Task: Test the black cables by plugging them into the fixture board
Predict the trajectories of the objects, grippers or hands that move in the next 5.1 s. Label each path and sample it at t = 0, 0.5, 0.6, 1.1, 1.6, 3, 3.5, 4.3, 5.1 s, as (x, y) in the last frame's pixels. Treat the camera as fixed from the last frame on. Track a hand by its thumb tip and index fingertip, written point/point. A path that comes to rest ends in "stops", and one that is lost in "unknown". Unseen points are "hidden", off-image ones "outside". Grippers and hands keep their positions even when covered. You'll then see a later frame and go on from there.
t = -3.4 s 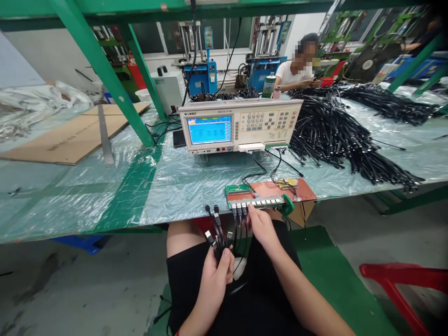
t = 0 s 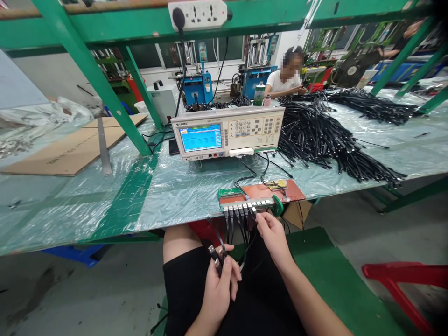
bundle of black cables: (224, 257) (234, 260) (235, 260) (238, 258) (238, 250) (242, 244) (243, 236) stops
single black cable: hidden hidden hidden hidden hidden hidden (234, 238) (132, 285) (134, 211)
left hand: (228, 257)/(232, 253) (238, 264)/(244, 265) (240, 264)/(245, 266) (243, 266)/(251, 259) (231, 252)/(234, 245) (236, 245)/(240, 249) (241, 249)/(247, 249) (134, 231)/(140, 231) (162, 162)/(158, 163)
right hand: (258, 214)/(258, 224) (257, 210)/(257, 221) (258, 208)/(257, 220) (251, 217)/(247, 223) (264, 215)/(264, 225) (275, 209)/(273, 222) (266, 202)/(265, 216) (273, 204)/(269, 219) (268, 211)/(273, 225)

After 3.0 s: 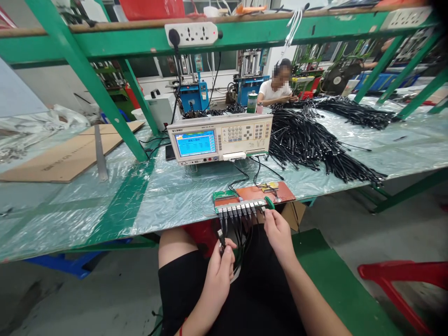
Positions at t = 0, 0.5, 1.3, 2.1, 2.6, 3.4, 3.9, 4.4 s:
bundle of black cables: (237, 245) (237, 237) (239, 237) (239, 237) (242, 233) (242, 233) (247, 231) (249, 234)
single black cable: hidden (230, 241) (127, 292) (131, 217) (132, 186) stops
left hand: (230, 244)/(235, 249) (235, 248)/(241, 248) (131, 232)/(137, 233) (159, 166)/(155, 167) (216, 279)/(222, 308) unknown
right hand: (267, 209)/(266, 222) (258, 203)/(259, 217) (265, 205)/(263, 220) (261, 211)/(266, 225) (251, 277)/(239, 263) (197, 292)/(201, 273) (278, 227)/(265, 217) (289, 208)/(277, 215)

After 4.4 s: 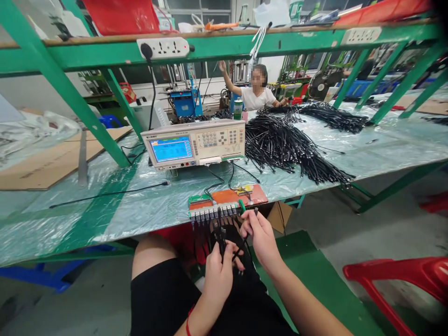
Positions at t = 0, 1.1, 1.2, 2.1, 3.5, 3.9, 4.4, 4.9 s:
bundle of black cables: (221, 239) (204, 236) (204, 241) (205, 241) (216, 236) (221, 236) (220, 239) (216, 239)
right hand: (250, 211)/(242, 218) (250, 214)/(247, 225) (250, 212)/(247, 225) (254, 208)/(252, 221) (256, 208)/(249, 221) (252, 206)/(252, 220) (241, 229)/(238, 234) (260, 209)/(256, 216)

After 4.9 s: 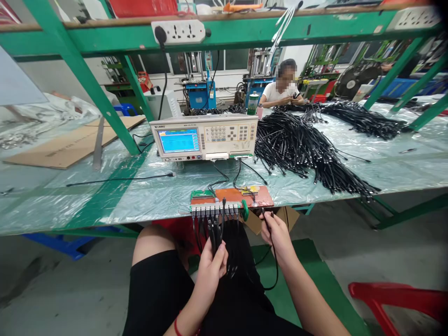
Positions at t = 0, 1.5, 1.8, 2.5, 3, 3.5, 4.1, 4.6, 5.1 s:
left hand: (224, 242)/(224, 243) (224, 238)/(227, 245) (226, 239)/(229, 245) (227, 242)/(228, 247) (228, 243)/(232, 247) (224, 241)/(226, 244) (227, 242)/(227, 240) (226, 244)/(228, 246) (228, 243)/(231, 245)
right hand: (264, 212)/(259, 218) (257, 204)/(251, 217) (261, 211)/(255, 223) (255, 210)/(258, 227) (252, 213)/(251, 223) (255, 208)/(256, 219) (262, 211)/(255, 221) (257, 203)/(251, 214) (257, 208)/(256, 220)

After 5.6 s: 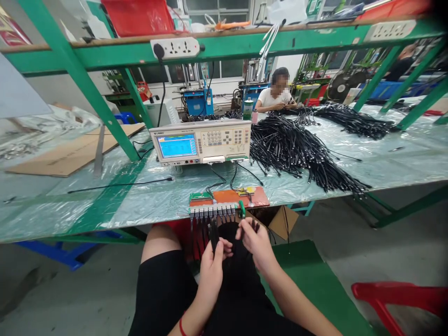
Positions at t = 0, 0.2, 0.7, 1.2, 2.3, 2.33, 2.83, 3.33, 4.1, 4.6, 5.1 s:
right hand: (241, 220)/(240, 227) (253, 210)/(255, 218) (252, 209)/(254, 218) (252, 208)/(255, 217) (250, 205)/(250, 216) (250, 206)/(250, 216) (241, 220)/(241, 228) (238, 221)/(236, 227) (251, 209)/(254, 217) stops

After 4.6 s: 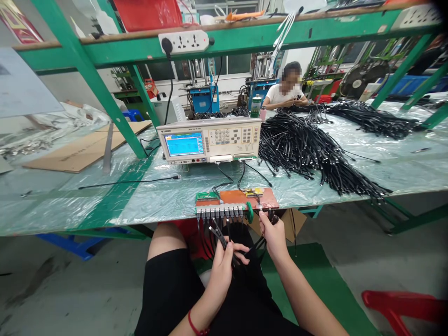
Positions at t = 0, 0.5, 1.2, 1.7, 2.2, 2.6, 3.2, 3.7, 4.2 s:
bundle of black cables: (223, 240) (227, 238) (231, 229) (237, 225) (239, 228) (238, 227) (238, 228) (242, 229) (246, 229)
left hand: (231, 240)/(232, 241) (237, 240)/(237, 242) (240, 234)/(243, 238) (247, 227)/(250, 233) (247, 230)/(252, 234) (244, 232)/(250, 236) (246, 232)/(245, 237) (250, 233)/(244, 241) (253, 234)/(247, 241)

